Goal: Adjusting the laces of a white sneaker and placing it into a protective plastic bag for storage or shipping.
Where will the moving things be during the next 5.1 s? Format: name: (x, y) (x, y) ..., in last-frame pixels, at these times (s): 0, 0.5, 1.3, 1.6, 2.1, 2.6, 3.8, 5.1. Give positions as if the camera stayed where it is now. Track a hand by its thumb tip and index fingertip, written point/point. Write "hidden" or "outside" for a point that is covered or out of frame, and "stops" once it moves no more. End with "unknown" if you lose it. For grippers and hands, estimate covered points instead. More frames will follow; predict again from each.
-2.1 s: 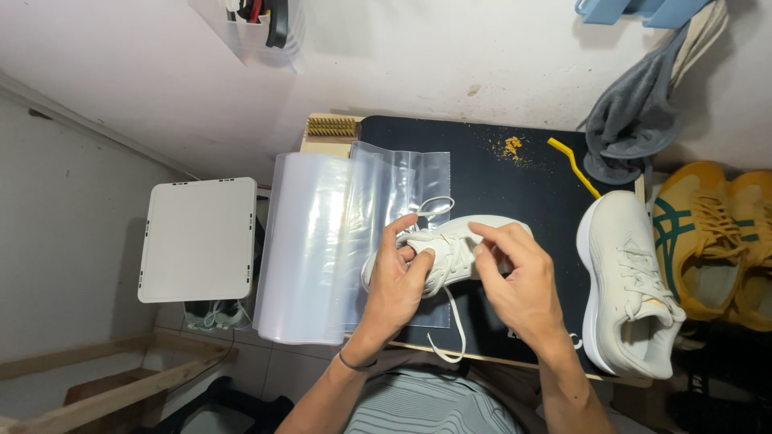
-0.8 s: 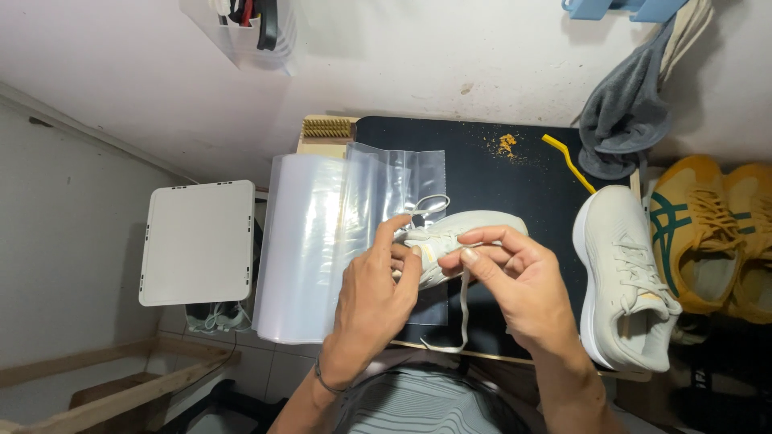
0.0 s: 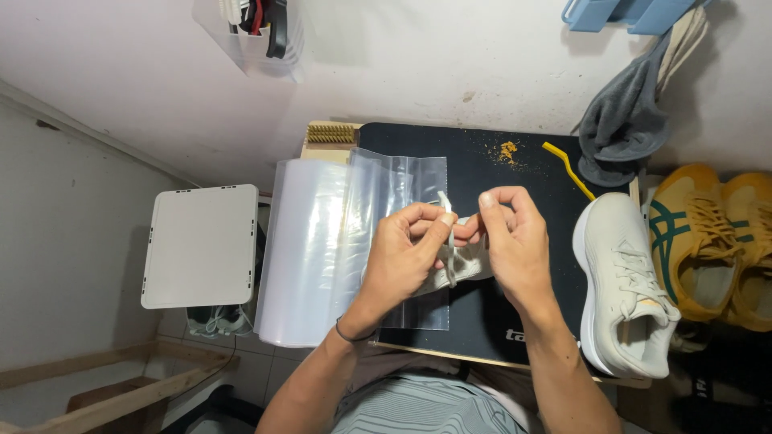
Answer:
white sneaker with laces: (458, 260) (442, 258) (442, 255) (437, 252) (436, 251) (435, 250) (435, 256) (442, 252)
left hand: (454, 219)/(456, 221) (450, 175)/(457, 177) (427, 217)/(430, 216) (440, 283)/(434, 268) (438, 279)/(434, 279) (438, 280)/(434, 279) (444, 314)/(455, 322) (441, 288)/(436, 292)
right hand: (482, 196)/(473, 202) (456, 236)/(443, 256) (453, 233)/(444, 230) (447, 245)/(443, 231) (433, 249)/(434, 242) (432, 255)/(433, 248) (445, 239)/(445, 244) (444, 233)/(454, 255)

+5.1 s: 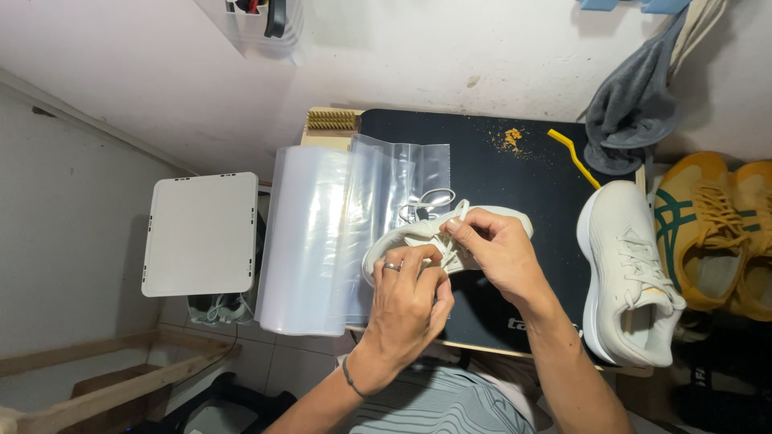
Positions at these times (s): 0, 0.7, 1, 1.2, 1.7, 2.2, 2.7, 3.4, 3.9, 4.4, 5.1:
white sneaker with laces: (444, 242) (444, 246) (448, 242) (452, 243) (453, 243) (451, 246) (455, 242) (455, 224) (452, 222) (434, 228) (445, 228)
left hand: (442, 278)/(437, 282) (459, 370)/(460, 370) (463, 336)/(464, 337) (434, 265)/(439, 251) (425, 254)/(415, 242) (434, 264)/(416, 241) (428, 245)/(435, 244) (425, 218)/(440, 217) (423, 225)/(428, 233) (408, 246)/(412, 223) (433, 214)/(434, 221)
right hand: (446, 223)/(456, 245) (471, 240)/(475, 256) (445, 271)/(446, 290) (445, 277)/(440, 282) (466, 314)/(467, 321) (466, 255)/(462, 234) (453, 270)/(463, 282) (450, 271)/(454, 260) (484, 245)/(476, 266) (456, 176)/(456, 216) (454, 180)/(455, 200)

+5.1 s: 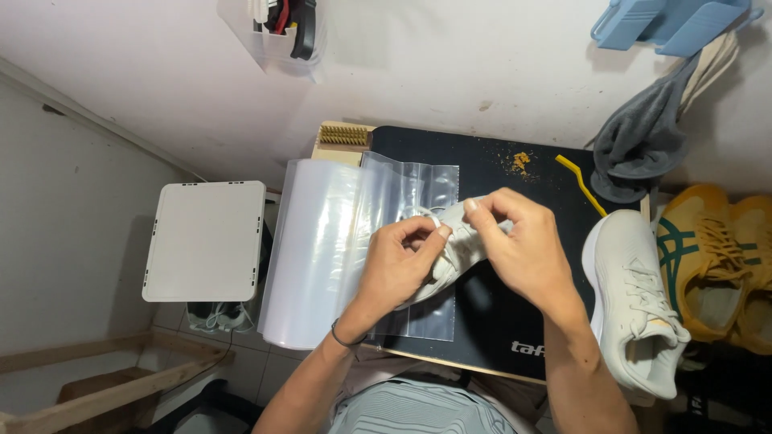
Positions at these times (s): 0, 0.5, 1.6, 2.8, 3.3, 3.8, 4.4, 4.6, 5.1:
white sneaker with laces: (457, 250) (452, 246) (453, 247) (448, 237) (448, 235) (442, 245) stops
left hand: (445, 234)/(446, 241) (426, 201)/(435, 206) (506, 305)/(502, 322) (416, 228)/(420, 232) (414, 231)/(418, 232) (393, 206)/(398, 212) (422, 222)/(422, 224) (420, 236)/(413, 242) (360, 189)/(365, 206)
right hand: (468, 203)/(468, 223) (466, 270)/(462, 273) (487, 243)/(489, 262) (433, 245)/(432, 250) (429, 242)/(428, 249) (423, 250)/(434, 233) (430, 266)/(433, 239) (430, 273)/(439, 246) (472, 245)/(461, 236)

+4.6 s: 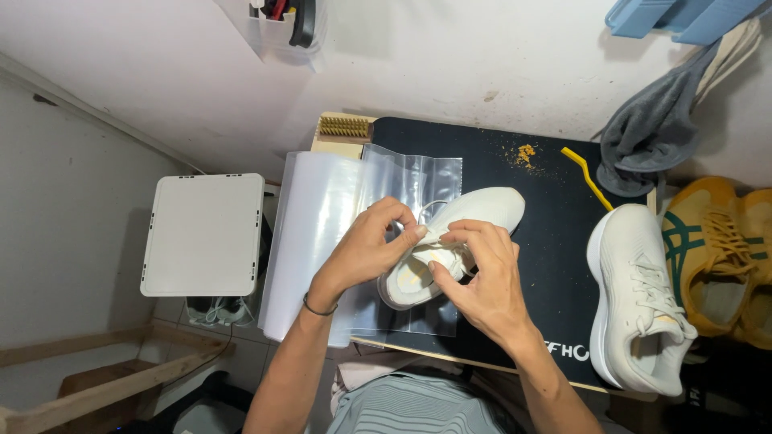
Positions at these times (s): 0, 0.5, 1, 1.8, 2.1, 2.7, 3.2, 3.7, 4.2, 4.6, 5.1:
white sneaker with laces: (449, 240) (449, 243) (453, 241) (445, 251) (446, 248) (458, 233) (465, 230) (463, 232) (460, 230) stops
left hand: (423, 233)/(415, 239) (361, 184)/(367, 201) (426, 227)/(419, 240) (434, 264)/(416, 281) (438, 264)/(428, 290) (435, 239)/(427, 253) (420, 239)/(430, 231) (442, 233)/(439, 235) (437, 249)/(434, 235) (432, 243)/(438, 241) (437, 234)/(440, 230)
right hand: (433, 270)/(442, 242) (477, 242)/(465, 232) (465, 253)/(453, 251) (432, 220)/(438, 239) (430, 228)/(439, 242) (489, 208)/(497, 203) (473, 294)/(466, 287) (418, 321)/(418, 324) (420, 360)/(439, 355) (453, 272)/(446, 269) (433, 256)/(431, 259)

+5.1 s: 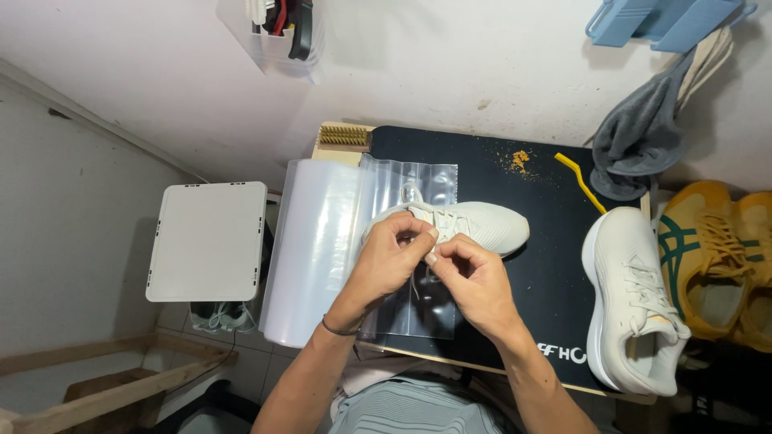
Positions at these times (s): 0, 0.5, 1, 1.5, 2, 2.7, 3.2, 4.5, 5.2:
white sneaker with laces: (452, 230) (449, 227) (444, 232) (446, 234) (447, 234) (444, 226) (437, 232) stops
left hand: (433, 236)/(435, 232) (426, 212)/(436, 225) (435, 229)/(436, 241) (430, 231)/(437, 249) (429, 230)/(440, 240) (434, 207)/(446, 218) (424, 253)/(427, 234) (430, 255)/(427, 258) (409, 233)/(411, 216)
right hand: (429, 258)/(427, 261) (439, 239)/(437, 259) (439, 179)/(431, 187) (448, 162)/(441, 178) (457, 159)/(454, 171) (427, 248)/(423, 246) (428, 222)/(428, 218) (427, 229)/(429, 238) (428, 226)/(428, 229)

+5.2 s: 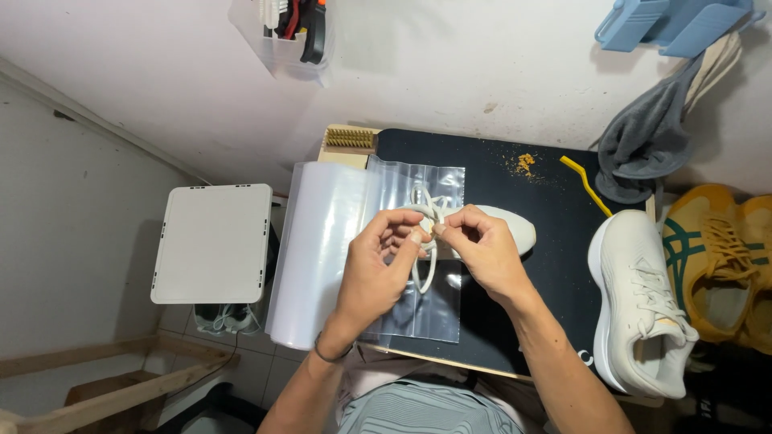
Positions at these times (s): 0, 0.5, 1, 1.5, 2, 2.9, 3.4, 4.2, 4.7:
white sneaker with laces: (446, 231) (445, 233) (444, 235) (447, 235) (445, 234) (447, 235) (466, 234) (473, 229) (461, 231)
left hand: (419, 235)/(420, 218) (431, 252)/(424, 264) (441, 328)/(435, 330) (433, 334)/(431, 335) (430, 335)/(428, 336) (418, 229)/(413, 224) (430, 230)/(417, 220) (442, 252)/(451, 225) (443, 259)/(452, 230)
right hand: (436, 228)/(436, 231) (437, 227)/(435, 230) (449, 221)/(446, 226) (450, 226)/(435, 216) (457, 228)/(457, 228) (457, 228)/(456, 221) (487, 267)/(489, 209) (493, 253)/(493, 254) (549, 273)/(542, 270)

